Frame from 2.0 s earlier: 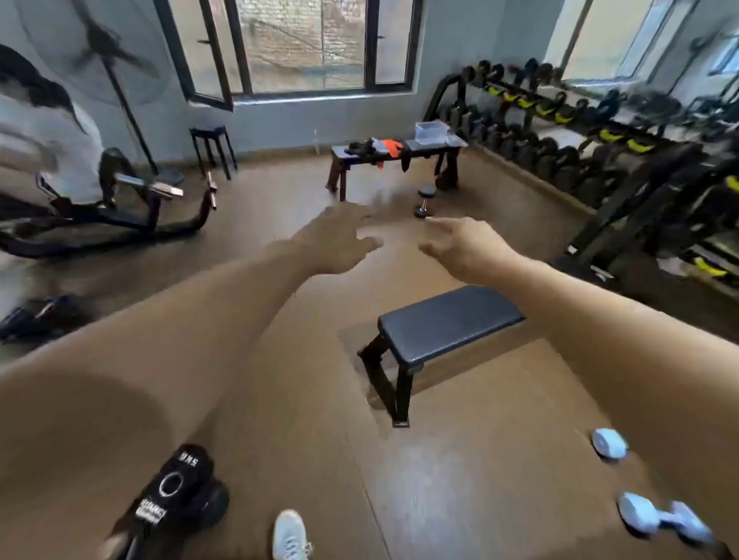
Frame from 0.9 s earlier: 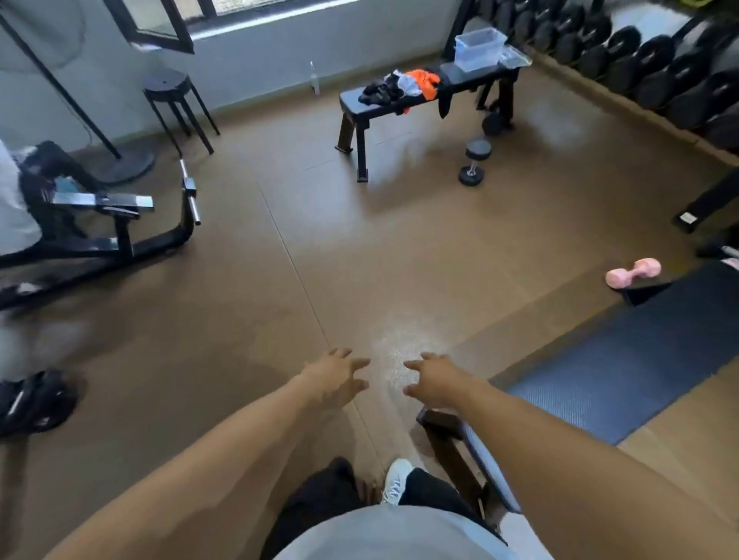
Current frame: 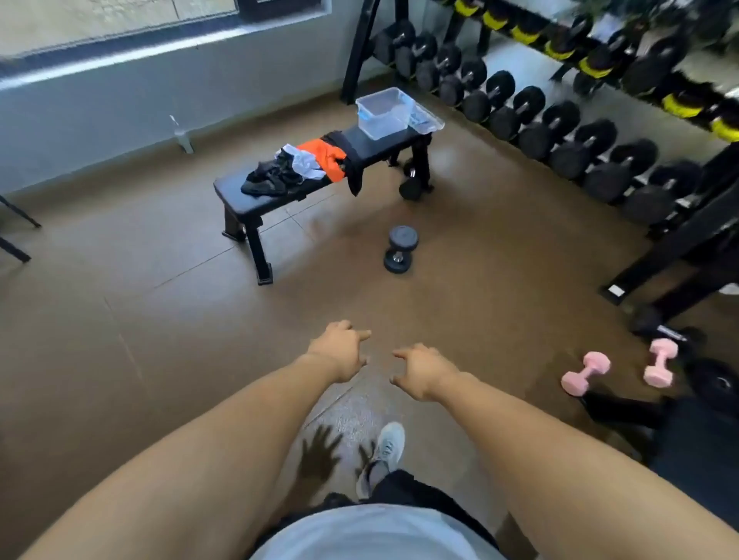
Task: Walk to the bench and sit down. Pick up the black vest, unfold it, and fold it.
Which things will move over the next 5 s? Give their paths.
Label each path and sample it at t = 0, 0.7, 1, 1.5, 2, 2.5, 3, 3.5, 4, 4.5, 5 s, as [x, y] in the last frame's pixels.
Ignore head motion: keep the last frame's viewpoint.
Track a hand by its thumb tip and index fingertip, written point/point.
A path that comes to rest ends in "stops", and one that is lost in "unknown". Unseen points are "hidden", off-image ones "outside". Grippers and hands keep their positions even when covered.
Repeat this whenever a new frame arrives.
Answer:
black mesh vest: [348, 156] [348, 156] [348, 156] [348, 156] [348, 156] [348, 156] [345, 155] [351, 145] [349, 138] [347, 138] [353, 131]
left hand: [368, 358]/[368, 330] [371, 178]/[371, 162] [368, 127]/[366, 118] [365, 99]/[356, 94] [334, 120]/[327, 114] [324, 139]/[314, 136] [323, 143]/[320, 143] [336, 121]/[338, 125] [334, 117]/[331, 119] [321, 120]/[321, 121] [344, 116]/[338, 123]
right hand: [391, 381]/[395, 353] [395, 173]/[395, 167] [387, 124]/[386, 118] [376, 91]/[368, 89] [338, 110]/[333, 109] [323, 135]/[324, 136] [331, 130]/[331, 133] [342, 137]/[341, 134] [335, 126]/[339, 122] [345, 136]/[348, 131] [344, 118]/[345, 117]

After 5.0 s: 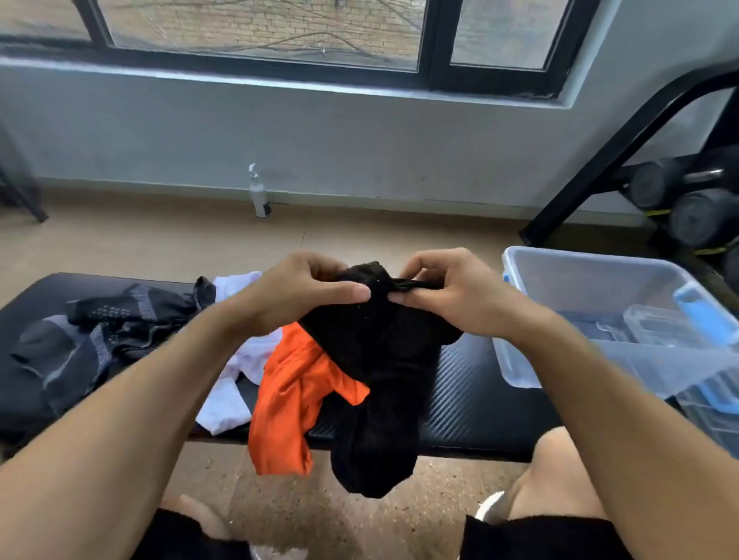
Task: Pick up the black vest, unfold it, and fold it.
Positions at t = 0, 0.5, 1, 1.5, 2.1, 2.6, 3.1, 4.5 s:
black mesh vest: [387, 369] [366, 298] [326, 334] [314, 361] [326, 367] [355, 344] [347, 379] [383, 337]
left hand: [376, 291]/[357, 302] [251, 84]/[285, 100] [268, 195]/[272, 202] [317, 214]/[325, 231] [335, 313]/[329, 295] [281, 250]/[267, 267] [303, 271]/[317, 281] [353, 288]/[354, 283]
right hand: [390, 297]/[400, 294] [555, 144]/[494, 132] [434, 212]/[443, 182] [357, 240]/[372, 206] [382, 255]/[380, 252] [449, 228]/[454, 212] [324, 307]/[338, 254] [409, 177]/[398, 165]

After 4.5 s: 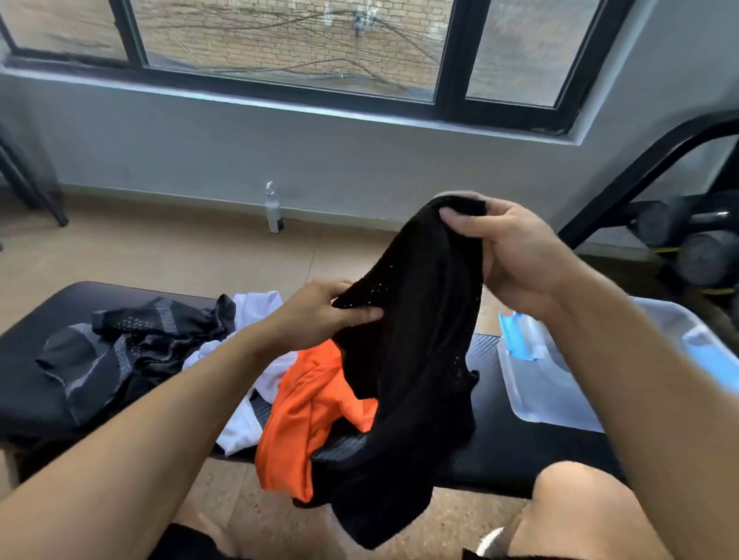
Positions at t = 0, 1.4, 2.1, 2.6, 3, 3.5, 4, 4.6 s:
black mesh vest: [410, 369] [379, 303] [416, 200] [370, 409] [369, 416] [372, 377] [370, 382] [375, 374]
left hand: [376, 315]/[376, 311] [292, 245]/[304, 235] [324, 174]/[299, 163] [265, 451]/[242, 437] [286, 388]/[298, 388] [314, 304]/[307, 302] [343, 322]/[318, 320] [324, 299]/[325, 284]
right hand: [440, 219]/[430, 208] [473, 230]/[468, 231] [524, 137]/[530, 127] [461, 450]/[467, 450] [443, 375]/[445, 379] [445, 312]/[446, 310] [408, 337]/[425, 330] [416, 332]/[425, 332]

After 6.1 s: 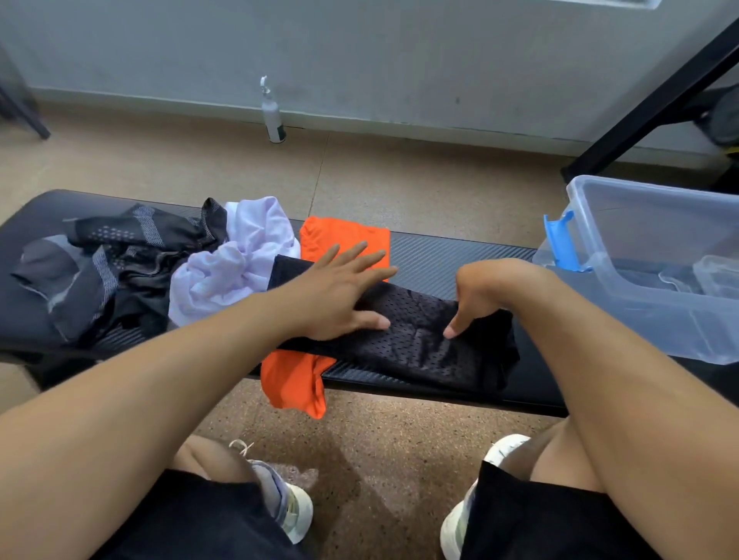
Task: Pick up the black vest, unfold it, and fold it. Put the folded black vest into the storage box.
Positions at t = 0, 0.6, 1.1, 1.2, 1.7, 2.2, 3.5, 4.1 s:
black mesh vest: [398, 329] [407, 316] [342, 317] [342, 317] [344, 318] [388, 303] [656, 244] [548, 288]
left hand: [387, 324]/[395, 267] [397, 286]/[385, 231] [291, 239]/[291, 241] [298, 241]/[289, 250] [323, 296]/[314, 254] [370, 292]/[356, 230] [577, 240]/[555, 188] [526, 252]/[512, 192]
right hand: [440, 336]/[469, 311] [440, 283]/[446, 249] [309, 260]/[315, 240] [336, 249]/[331, 231] [342, 307]/[334, 250] [375, 276]/[381, 255] [670, 226]/[672, 194] [553, 279]/[537, 260]

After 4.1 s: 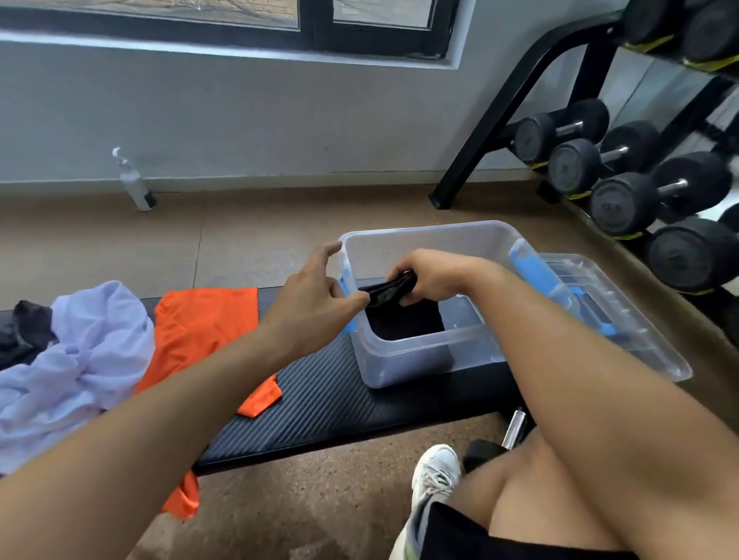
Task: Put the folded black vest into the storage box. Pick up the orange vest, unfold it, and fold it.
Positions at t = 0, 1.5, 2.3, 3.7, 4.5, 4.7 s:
black mesh vest: [404, 314] [433, 289] stops
orange vest: [202, 335] [202, 335] [185, 386] [172, 343] [177, 365] [206, 365]
left hand: [364, 292]/[344, 242] [254, 300]/[241, 269] [152, 356]/[152, 357] [121, 272]/[102, 255] [146, 281]/[148, 294] [186, 324]/[175, 318]
right hand: [405, 305]/[391, 292] [275, 270]/[268, 227] [226, 352]/[226, 330] [188, 287]/[171, 303] [165, 311]/[169, 292] [230, 328]/[233, 289]

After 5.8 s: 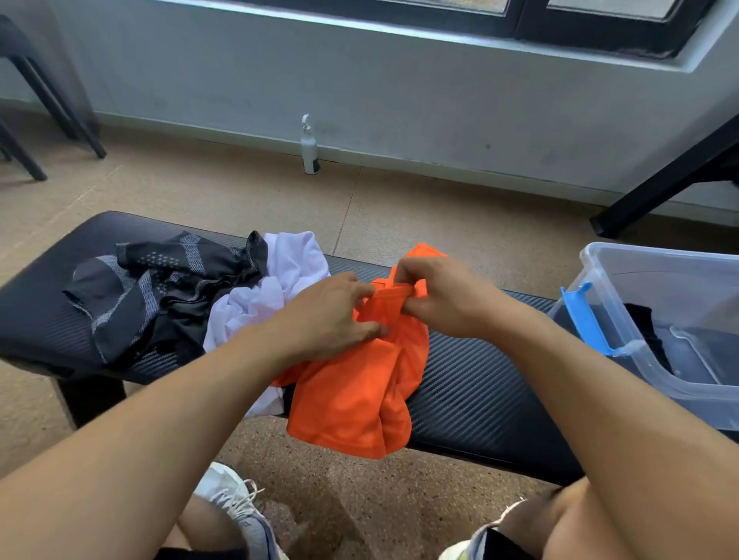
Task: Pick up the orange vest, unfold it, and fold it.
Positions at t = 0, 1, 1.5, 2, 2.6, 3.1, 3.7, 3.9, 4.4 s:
orange vest: [364, 364] [385, 379] [378, 371] [379, 392] [340, 375] [352, 357] [357, 364] [377, 342] [391, 328]
left hand: [389, 326]/[384, 306] [296, 222]/[301, 225] [373, 271]/[337, 213] [393, 270]/[395, 278] [309, 187]/[302, 200] [260, 189]/[258, 201] [222, 73]/[210, 84] outside/[178, 1] [245, 51]/[244, 72]
right hand: [400, 300]/[403, 298] [443, 307]/[446, 295] [416, 273]/[426, 252] [392, 311]/[384, 241] [388, 398]/[380, 387] [462, 342]/[467, 321] [529, 152]/[529, 110] [614, 60]/[611, 21] [570, 93]/[567, 78]

